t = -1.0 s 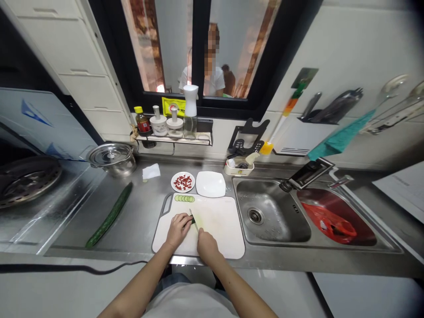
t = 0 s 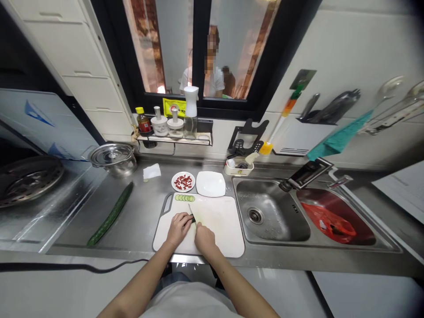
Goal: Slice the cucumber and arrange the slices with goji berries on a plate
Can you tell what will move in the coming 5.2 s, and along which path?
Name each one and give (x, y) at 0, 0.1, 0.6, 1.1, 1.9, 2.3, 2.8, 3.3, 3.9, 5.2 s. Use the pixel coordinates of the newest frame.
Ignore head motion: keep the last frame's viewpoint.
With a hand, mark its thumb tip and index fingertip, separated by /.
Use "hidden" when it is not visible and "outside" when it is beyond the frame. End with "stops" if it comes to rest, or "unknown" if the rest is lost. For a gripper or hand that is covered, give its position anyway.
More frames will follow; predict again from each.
kitchen knife with black handle: (194, 218) (195, 219) (193, 216) (195, 220) (207, 224) (211, 225) (212, 227) (219, 227) (221, 225) (212, 218)
round cucumber slice: hidden hidden hidden hidden (203, 219) (203, 218) (203, 217) (192, 205) (195, 200) (195, 199)
left hand: (191, 221)/(193, 218) (190, 220)/(193, 217) (190, 221)/(193, 217) (190, 220)/(193, 217) (188, 219)/(189, 214) (188, 207)/(189, 204) (204, 218)/(203, 215) (191, 204)/(190, 204) (193, 199)/(193, 195) (185, 210)/(186, 210)

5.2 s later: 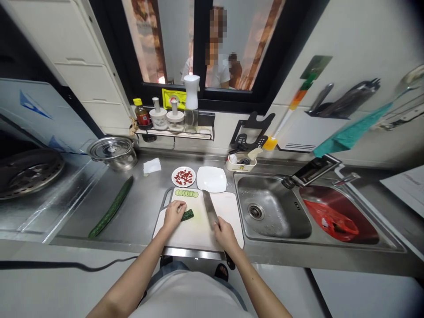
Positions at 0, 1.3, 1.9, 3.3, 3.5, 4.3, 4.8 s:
kitchen knife with black handle: (212, 214) (196, 214) (197, 219) (196, 218) (195, 216) (194, 217) (193, 211)
left hand: (185, 205)/(186, 205) (189, 215)/(192, 212) stops
right hand: (216, 222)/(212, 222) (203, 225)/(201, 224) (206, 233)/(203, 231) (203, 231)/(200, 229) (202, 229)/(199, 226) (202, 229)/(198, 227) (199, 224)/(196, 222)

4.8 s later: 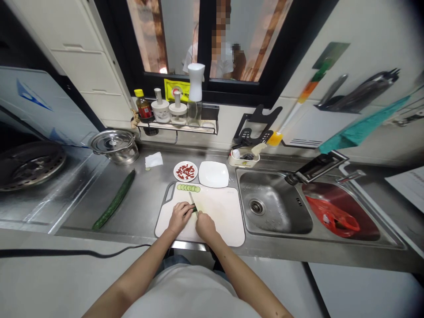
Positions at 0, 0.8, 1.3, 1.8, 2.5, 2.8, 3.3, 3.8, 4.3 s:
kitchen knife with black handle: (195, 206) (198, 216) (194, 204) (197, 212) (195, 204) (196, 207) (202, 222) (213, 216) (218, 217)
left hand: (191, 210)/(194, 207) (191, 210)/(195, 207) (191, 210)/(195, 207) (192, 210)/(195, 207) (192, 210)/(195, 207) (192, 210)/(195, 207) (192, 210)/(195, 207) (191, 209)/(191, 203) (209, 208)/(210, 204)
right hand: (201, 219)/(198, 217) (205, 232)/(202, 228) (201, 218)/(198, 214) (204, 226)/(200, 221) (202, 218)/(198, 214) (204, 222)/(200, 218) (211, 237)/(206, 232) (224, 228)/(219, 224) (225, 221)/(219, 212)

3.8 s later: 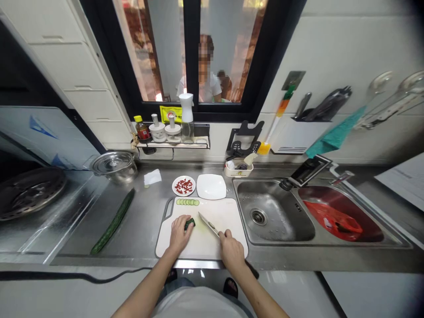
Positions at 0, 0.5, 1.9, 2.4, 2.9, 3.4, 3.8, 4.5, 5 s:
kitchen knife with black handle: (213, 229) (218, 230) (221, 231) (222, 226) stops
short cucumber piece: (189, 223) hidden (189, 225) (189, 223) (179, 213) (169, 203) (168, 207) stops
round cucumber slice: hidden (210, 220) (199, 203) (198, 202) (198, 202) (198, 202) (198, 202) (198, 205) (188, 216)
left hand: (191, 223)/(191, 217) (208, 220)/(209, 216) (195, 201)/(196, 201) (190, 228)/(190, 217) unknown
right hand: (225, 240)/(220, 237) (225, 233)/(218, 224) (235, 242)/(228, 235) (231, 236)/(229, 238) (229, 235)/(227, 236) stops

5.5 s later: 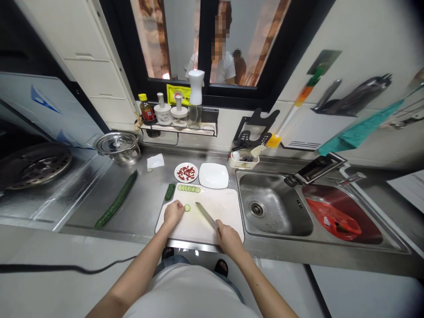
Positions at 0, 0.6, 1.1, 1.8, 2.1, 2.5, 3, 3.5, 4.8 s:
kitchen knife with black handle: (209, 218) (201, 222) (200, 220) (197, 218) (197, 217) (196, 217) (197, 216) (197, 217) (215, 216)
round cucumber slice: (187, 208) (187, 208) (187, 207) (187, 208) (187, 208) (187, 208) (187, 207) (187, 207) (184, 199)
left hand: (183, 207)/(182, 208) (182, 206)/(182, 206) (182, 206)/(181, 206) (182, 206)/(182, 206) (182, 206)/(182, 206) (182, 206)/(182, 206) (182, 206)/(182, 206) (182, 206)/(182, 206) (181, 198)/(181, 199)
right hand: (221, 230)/(216, 226) (216, 236)/(210, 232) (213, 239)/(207, 232) (208, 231)/(203, 226) (208, 230)/(203, 225) (207, 229)/(202, 225) (207, 229)/(202, 226) (210, 228)/(206, 226) (223, 227)/(219, 224)

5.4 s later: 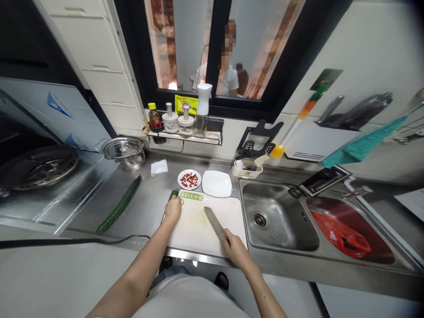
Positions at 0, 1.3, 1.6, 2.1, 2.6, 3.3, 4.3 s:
kitchen knife with black handle: (217, 225) (220, 228) (215, 227) (209, 229) (208, 229) (205, 227) (204, 225)
round cucumber slice: (200, 198) (198, 202) (196, 213) stops
left hand: (179, 200)/(181, 202) (196, 201)/(197, 200) (192, 212)/(194, 209) (189, 211)/(190, 209) stops
right hand: (225, 238)/(221, 235) (228, 241)/(224, 238) (225, 241)/(222, 235) (222, 243)/(216, 236) (222, 243)/(216, 237) (217, 242)/(212, 236) (214, 236)/(210, 231)

